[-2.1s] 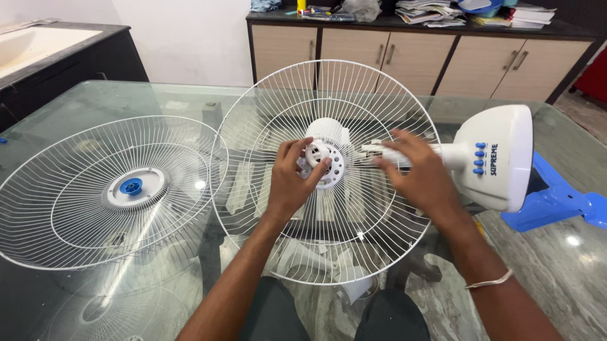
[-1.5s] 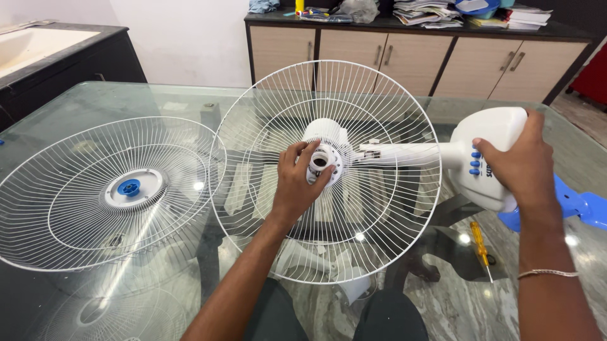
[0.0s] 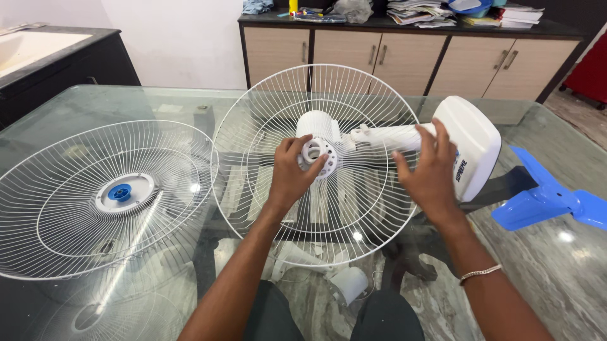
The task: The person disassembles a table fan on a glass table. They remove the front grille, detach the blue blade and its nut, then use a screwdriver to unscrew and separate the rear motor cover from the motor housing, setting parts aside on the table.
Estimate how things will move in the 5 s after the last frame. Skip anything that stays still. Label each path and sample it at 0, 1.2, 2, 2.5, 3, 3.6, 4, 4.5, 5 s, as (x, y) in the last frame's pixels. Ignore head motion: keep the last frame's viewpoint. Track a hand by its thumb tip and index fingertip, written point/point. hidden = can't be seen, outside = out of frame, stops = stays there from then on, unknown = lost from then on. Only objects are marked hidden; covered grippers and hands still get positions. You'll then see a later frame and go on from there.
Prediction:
white rear wire grille with perforated hub: (318, 160) (328, 160) (313, 171) (317, 170) (322, 169) (333, 162) (334, 171) (340, 176) (340, 180)
white plastic lock nut: (311, 152) (293, 134) (299, 142) (306, 138) (304, 140) (304, 143) (306, 147) (311, 152) (324, 159)
left hand: (326, 159)/(311, 137) (297, 139)/(288, 132) (304, 148)/(295, 139) (309, 146)/(303, 136) (308, 148)/(300, 137) (308, 150)/(299, 140) (311, 155)/(299, 144) (318, 159)/(309, 144) (325, 163)/(322, 149)
right hand: (399, 156)/(419, 130) (417, 157)/(422, 154) (368, 185)/(379, 163) (405, 183)/(390, 165) (418, 174)/(404, 166) (384, 177)/(392, 162) (337, 200)/(348, 167) (336, 199)/(348, 168) (321, 190)/(332, 145)

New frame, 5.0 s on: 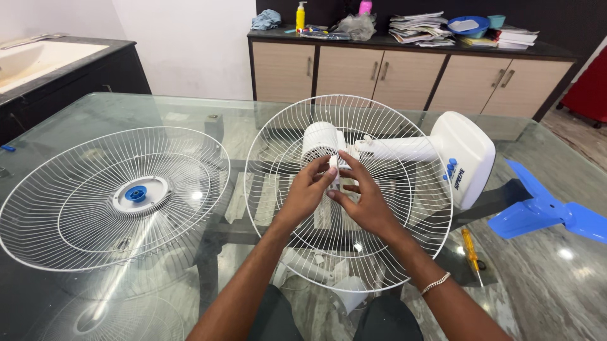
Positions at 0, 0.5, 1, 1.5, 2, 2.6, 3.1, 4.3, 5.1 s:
white rear wire grille with perforated hub: (347, 186) (342, 187) (341, 178) (337, 168) (341, 169) (338, 169) (336, 166) (331, 164) (334, 169)
white plastic lock nut: (334, 165) (365, 167) (474, 182) (586, 238) (578, 206) (559, 203) stops
left hand: (333, 170)/(330, 157) (354, 196)/(343, 171) (370, 210)/(351, 166) (364, 206)/(351, 165) (365, 197)/(354, 167) (362, 196)/(350, 166) (358, 195)/(348, 164) (335, 193)/(335, 169) (259, 152)/(231, 131)
right hand: (329, 195)/(340, 153) (358, 182)/(364, 154) (460, 197)/(471, 166) (563, 239)/(589, 226) (565, 211)/(576, 204) (554, 192)/(567, 184) (452, 182)/(463, 164) (331, 203)/(344, 165) (337, 198)/(349, 167)

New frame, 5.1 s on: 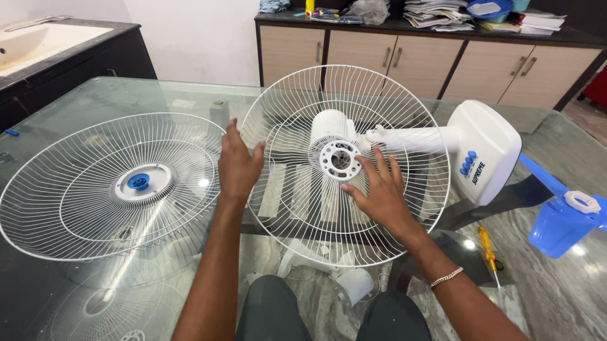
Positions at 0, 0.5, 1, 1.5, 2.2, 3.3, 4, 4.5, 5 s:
white rear wire grille with perforated hub: (340, 160) (342, 161) (341, 160) (342, 159) (317, 153) (315, 158) (188, 155) (134, 167) (122, 179)
blue blade cap nut: (138, 182) (138, 182) (138, 182) (138, 182) (138, 182) (161, 175) (82, 159) (53, 181) (63, 193)
left hand: (263, 142)/(234, 120) (248, 143)/(248, 135) (247, 139)/(248, 135) (252, 134)/(240, 123) (180, 153)/(167, 147) (154, 176)/(146, 168) (61, 166)/(50, 154) (20, 190)/(8, 178) (29, 204)/(21, 192)
right hand: (343, 191)/(357, 159) (387, 160)/(398, 139) (426, 166)/(431, 155) (437, 166)/(420, 159) (424, 154)/(405, 155) (415, 159)/(398, 161) (280, 138)/(275, 146) (214, 143)/(216, 156) (200, 144)/(198, 159)

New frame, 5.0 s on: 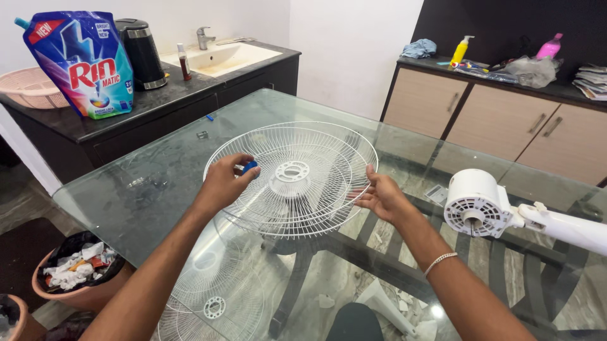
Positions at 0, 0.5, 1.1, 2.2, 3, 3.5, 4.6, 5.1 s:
blue blade cap nut: (250, 168) (260, 169) (280, 174) (271, 170) (266, 170) stops
left hand: (258, 171)/(252, 160) (269, 171)/(263, 161) (289, 178)/(282, 164) (281, 171)/(271, 156) (275, 171)/(266, 153) (284, 175)/(276, 158) (280, 175)/(282, 159) (351, 185)/(347, 168)
right hand: (370, 166)/(357, 177) (377, 170)/(381, 173) (362, 189)/(363, 185) (364, 209)/(362, 203) (371, 206)/(368, 199) (395, 198)/(394, 188) (424, 206)/(421, 197) (494, 235)/(497, 217)

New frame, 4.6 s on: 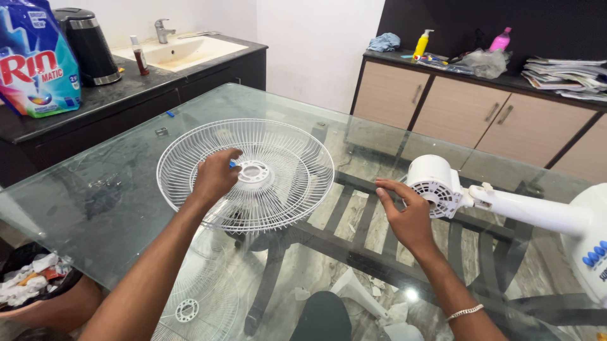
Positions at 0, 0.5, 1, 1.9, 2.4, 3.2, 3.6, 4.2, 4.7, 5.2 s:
yellow screwdriver: hidden outside outside outside outside outside outside outside (537, 260) (546, 264)
left hand: (240, 169)/(241, 153) (308, 175)/(303, 158) (398, 189)/(395, 172) (413, 222)/(418, 207) (425, 225)/(424, 192) (446, 215)/(443, 173) (440, 216)/(444, 178) (441, 225)/(441, 184) stops
right hand: (380, 192)/(377, 182) (444, 214)/(447, 197) (525, 256)/(529, 238) (499, 274)/(510, 256) (479, 280)/(484, 267) (509, 274)/(513, 265) (518, 276)/(525, 265) (582, 340)/outside (539, 271)/(528, 253) (552, 248)/(522, 242)

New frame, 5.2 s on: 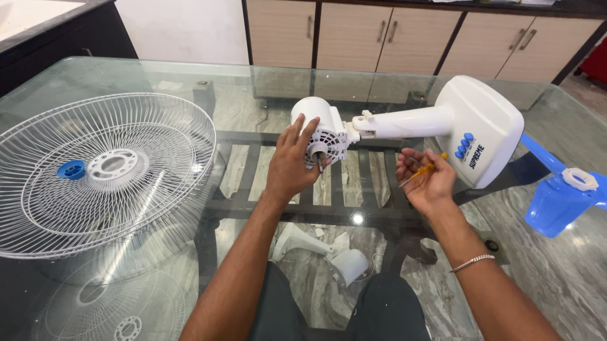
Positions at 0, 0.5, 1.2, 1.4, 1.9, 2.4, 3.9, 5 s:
white table fan body: (410, 123) (412, 125) (421, 126) (418, 123) (423, 125) (425, 126) (405, 110) (423, 134)
yellow screwdriver: (424, 170) (429, 167) (415, 176) (430, 169) (450, 166) (458, 166) (408, 136) (394, 157)
left hand: (331, 162)/(317, 119) (332, 169)/(316, 121) (324, 169)/(321, 114) (326, 167)/(322, 117) (328, 163)/(324, 119) (328, 155)/(321, 110) (326, 154)/(298, 109) (324, 187)/(297, 124)
right hand: (429, 150)/(406, 153) (432, 155)/(418, 165) (412, 171)/(410, 161) (425, 162)/(424, 155) (431, 159)/(436, 162) (438, 153)/(442, 156) (400, 136)/(397, 117) (383, 155)/(386, 121)

